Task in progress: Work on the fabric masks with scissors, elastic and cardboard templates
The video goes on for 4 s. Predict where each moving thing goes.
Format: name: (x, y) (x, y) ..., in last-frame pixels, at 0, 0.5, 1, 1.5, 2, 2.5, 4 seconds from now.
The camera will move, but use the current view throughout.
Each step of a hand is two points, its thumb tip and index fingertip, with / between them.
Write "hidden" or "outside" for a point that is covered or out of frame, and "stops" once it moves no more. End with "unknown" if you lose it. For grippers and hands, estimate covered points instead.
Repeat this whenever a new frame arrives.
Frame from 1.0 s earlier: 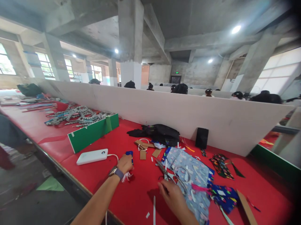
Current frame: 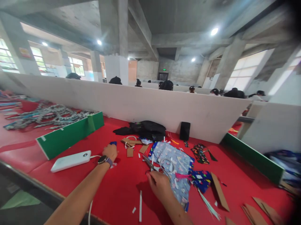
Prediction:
large metal scissors: (153, 167) (154, 169) (153, 168) (154, 165) (183, 162) (181, 162) (178, 163)
right hand: (150, 174)/(151, 180) (171, 164)/(169, 166) (158, 176)/(160, 173) (161, 172)/(160, 168) (184, 164)/(184, 163) (183, 165)/(182, 166) (148, 198)/(152, 180)

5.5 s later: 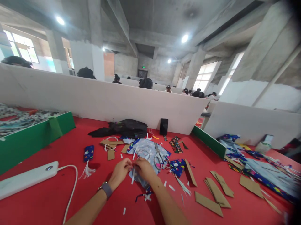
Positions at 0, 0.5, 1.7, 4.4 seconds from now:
small rectangular cardboard template: (126, 148) (126, 148) (126, 148) (121, 142)
left hand: (129, 167)/(132, 165) (134, 164)/(137, 161) (136, 157)/(135, 158) (121, 145)/(119, 147)

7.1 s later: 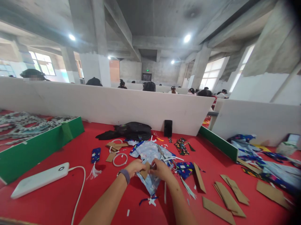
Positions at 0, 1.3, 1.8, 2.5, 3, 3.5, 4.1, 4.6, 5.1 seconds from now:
light blue patterned fabric sheet: (150, 161) (149, 155) (147, 155) (149, 156) (149, 163) stops
right hand: (151, 172)/(152, 166) (142, 178)/(142, 164) (143, 178)/(144, 156) (140, 182)/(142, 157) (169, 162)/(166, 159) (164, 168)/(165, 167) (174, 164)/(174, 165) unknown

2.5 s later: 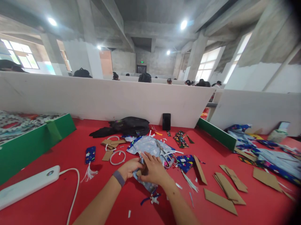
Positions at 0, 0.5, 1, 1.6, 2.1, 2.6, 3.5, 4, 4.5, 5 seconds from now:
large metal scissors: (165, 156) (163, 156) (162, 156) (165, 154) (164, 154) (164, 153) (158, 154) (168, 158) (161, 147) (147, 139)
light blue patterned fabric sheet: (148, 152) (149, 159) (149, 159) (149, 159) (149, 159) (149, 159) (148, 160) (149, 160) (147, 162) (145, 160)
left hand: (146, 168)/(148, 162) (145, 169)/(148, 163) (145, 169)/(148, 163) (145, 168)/(148, 164) (145, 168)/(147, 163) (144, 168)/(147, 164) (144, 169)/(146, 164) (144, 168)/(146, 164) (144, 170)/(144, 166) (143, 173)/(146, 168)
right hand: (140, 180)/(141, 153) (169, 156)/(166, 154) (164, 163)/(165, 162) (174, 158)/(174, 159) unknown

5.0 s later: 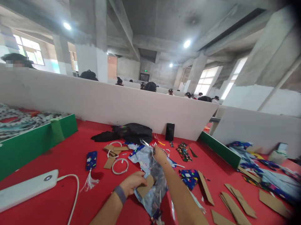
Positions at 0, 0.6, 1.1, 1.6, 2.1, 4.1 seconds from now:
large metal scissors: (151, 149) (143, 138) (164, 155) (169, 179) (160, 218) (154, 212)
light blue patterned fabric sheet: (150, 172) (145, 161) (145, 160) (145, 158) hidden (143, 157)
small rectangular cardboard template: (146, 186) (146, 177) (145, 178) (145, 175) hidden (146, 174)
left hand: (148, 186)/(150, 181) (148, 179)/(151, 171) (148, 177)/(150, 172) (148, 174)/(149, 171) unknown
right hand: (155, 153)/(154, 149) (149, 142)/(144, 136) (161, 156)/(163, 154) (166, 172)/(164, 180) (168, 208)/outside (156, 198)/(144, 220)

